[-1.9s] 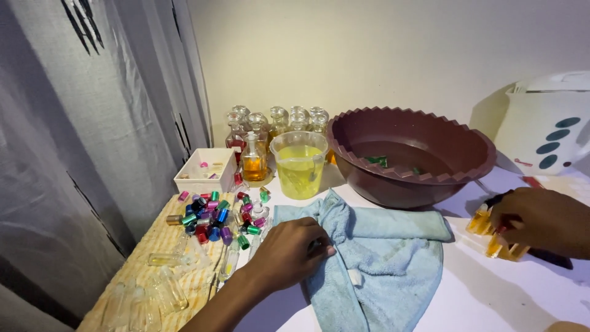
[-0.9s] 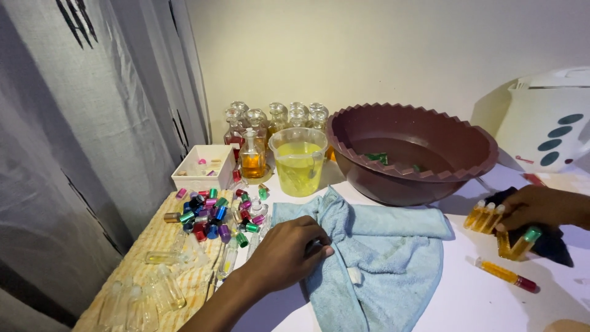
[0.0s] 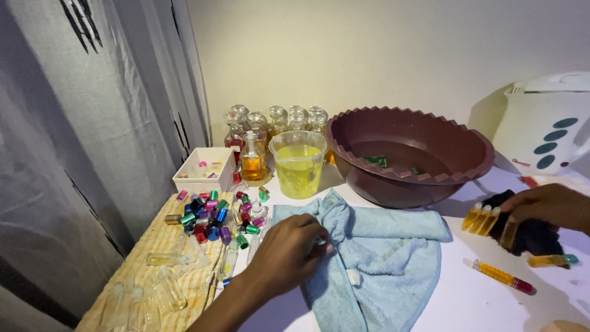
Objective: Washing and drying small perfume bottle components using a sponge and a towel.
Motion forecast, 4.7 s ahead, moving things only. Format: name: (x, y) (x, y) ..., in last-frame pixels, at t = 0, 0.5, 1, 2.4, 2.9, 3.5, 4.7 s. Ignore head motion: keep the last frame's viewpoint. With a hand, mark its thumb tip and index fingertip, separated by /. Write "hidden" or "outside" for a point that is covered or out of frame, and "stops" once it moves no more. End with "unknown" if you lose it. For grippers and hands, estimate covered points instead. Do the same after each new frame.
red-capped vial of amber perfume: (503, 277) (503, 277) (492, 273) (517, 259) (514, 261) (516, 261) (521, 261)
purple-capped vial of amber perfume: (509, 231) (458, 245) (455, 253) (505, 256) stops
green-capped vial of amber perfume: (551, 261) hidden hidden hidden hidden (544, 258) (533, 263)
left hand: (331, 250)/(327, 245) (471, 276)/(455, 223) (461, 272)/(454, 258) (506, 272)/(489, 261) (506, 279)/(491, 260) (503, 282)/(493, 256) (501, 275)/(494, 260)
right hand: (506, 215)/(499, 207) (469, 241)/(462, 232) (497, 279)/(498, 278) (521, 274)/(508, 250) unknown

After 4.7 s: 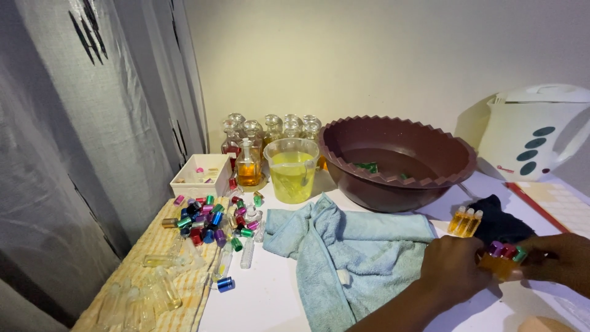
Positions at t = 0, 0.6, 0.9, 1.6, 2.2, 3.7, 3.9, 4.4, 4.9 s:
yellow and green sponge: (366, 168) (366, 168) (366, 168) (366, 168) hidden (366, 161) (370, 161) (367, 164) (373, 179)
small green metallic cap: (404, 176) (404, 176) (404, 176) (404, 176) (404, 176) (378, 148) (380, 146) (369, 135) (359, 126)
left hand: (486, 275)/(480, 261) (465, 258)/(466, 236) (389, 156)/(389, 153) (358, 112)/(355, 114) (373, 133)/(369, 132) (351, 154)/(350, 152) (357, 156)/(352, 154) (368, 144)/(367, 142) (359, 139)/(359, 138)

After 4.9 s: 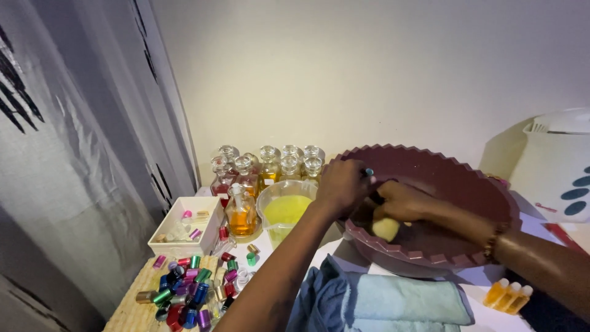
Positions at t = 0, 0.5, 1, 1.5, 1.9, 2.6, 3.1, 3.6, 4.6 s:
yellow and green sponge: (386, 227) (394, 198) (395, 165) (388, 162) (400, 158) (398, 168) (406, 161) (413, 169) (413, 176)
small green metallic cap: (369, 172) (371, 201) hidden hidden hidden (379, 177) (384, 175) (390, 173) (391, 170)
left hand: (369, 184)/(369, 180) (369, 205)/(363, 201) (371, 191)/(367, 184) (376, 166)/(377, 153) (378, 159)/(384, 167) (378, 161)/(380, 166) (392, 159)/(393, 166) (388, 163)/(389, 188) (388, 157)/(393, 175)
right hand: (371, 217)/(378, 211) (393, 195)/(394, 190) (379, 159)/(381, 170) (383, 163)/(374, 145) (381, 169)/(383, 144) (387, 180)/(390, 158) (398, 170)/(398, 161) (398, 176)/(396, 156) (395, 178)/(392, 165)

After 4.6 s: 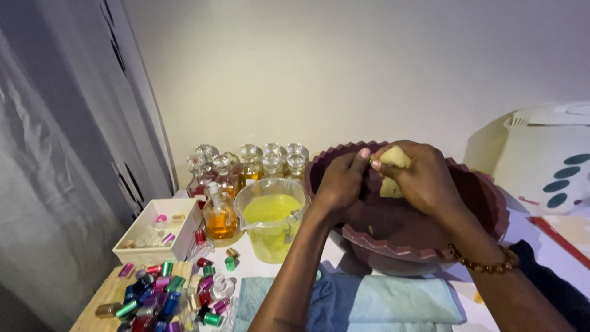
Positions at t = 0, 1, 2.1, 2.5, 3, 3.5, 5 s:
yellow and green sponge: (394, 168) (401, 170) (410, 219) (390, 158) (413, 167) (407, 174) (404, 170)
small green metallic cap: (372, 161) (380, 161) (375, 174) (370, 167) (388, 166) (385, 171) (376, 162)
left hand: (368, 148)/(374, 168) (374, 144)/(383, 168) (377, 182)/(377, 180) (368, 158)/(369, 165) (388, 156)/(391, 174) (384, 157)/(387, 179) (383, 168)/(386, 156)
right hand: (375, 170)/(372, 157) (376, 175)/(376, 154) (417, 232)/(410, 225) (378, 182)/(378, 150) (395, 163)/(390, 156) (392, 164)/(393, 159) (380, 182)/(385, 154)

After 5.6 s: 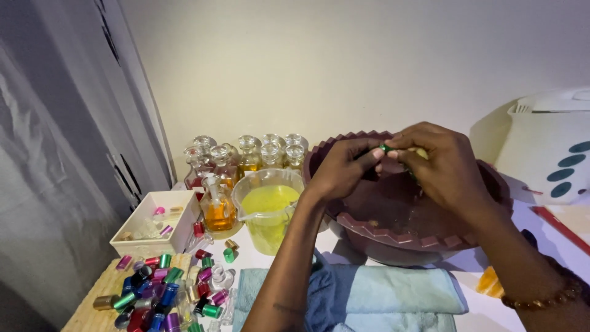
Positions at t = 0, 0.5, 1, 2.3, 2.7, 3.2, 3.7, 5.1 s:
yellow and green sponge: (415, 159) (418, 157) (402, 168) (388, 177) (398, 163) (386, 162) (396, 167) (400, 159)
small green metallic cap: (384, 148) (386, 149) (370, 156) (372, 154) (379, 146) hidden hidden hidden
left hand: (382, 149)/(392, 148) (383, 139)/(380, 167) (368, 146)/(371, 175) (364, 139)/(372, 165) (374, 126)/(385, 161) (366, 119)/(377, 142) (377, 121)/(391, 153) (376, 136)/(377, 166)
right hand: (392, 153)/(387, 143) (392, 156)/(392, 151) (378, 164)/(375, 161) (381, 155)/(371, 150) (384, 153)/(385, 145) (380, 148)/(372, 149) (382, 141)/(388, 138) (388, 156)/(391, 157)

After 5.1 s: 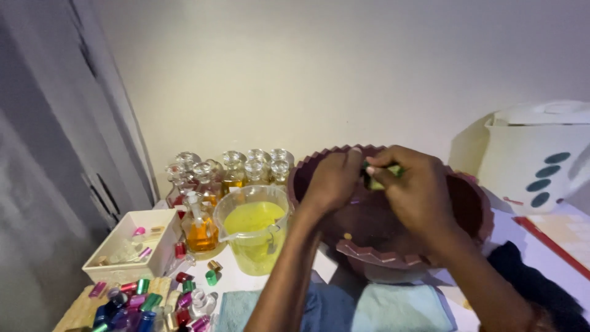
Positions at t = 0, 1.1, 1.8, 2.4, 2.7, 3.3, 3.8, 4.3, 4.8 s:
yellow and green sponge: (383, 175) (396, 213) (378, 214) (385, 171) (379, 183) (377, 188) (385, 172) (390, 172) (387, 181)
small green metallic cap: hidden hidden (351, 189) (359, 171) (359, 167) hidden hidden (363, 166) (359, 181)
left hand: (359, 153)/(362, 182) (359, 181)/(353, 186) (349, 194)/(352, 193) (358, 163)/(364, 181) (354, 156)/(360, 176) (362, 153)/(369, 176) (365, 153)/(367, 169) (367, 169)/(375, 164) (364, 190)/(372, 179)
right hand: (371, 172)/(374, 173) (397, 232)/(392, 217) (374, 212)/(363, 210) (393, 177)/(377, 149) (372, 177)/(367, 158) (361, 175)/(372, 163) (365, 181)/(368, 162) (371, 175)/(368, 162) (374, 182)/(373, 160)

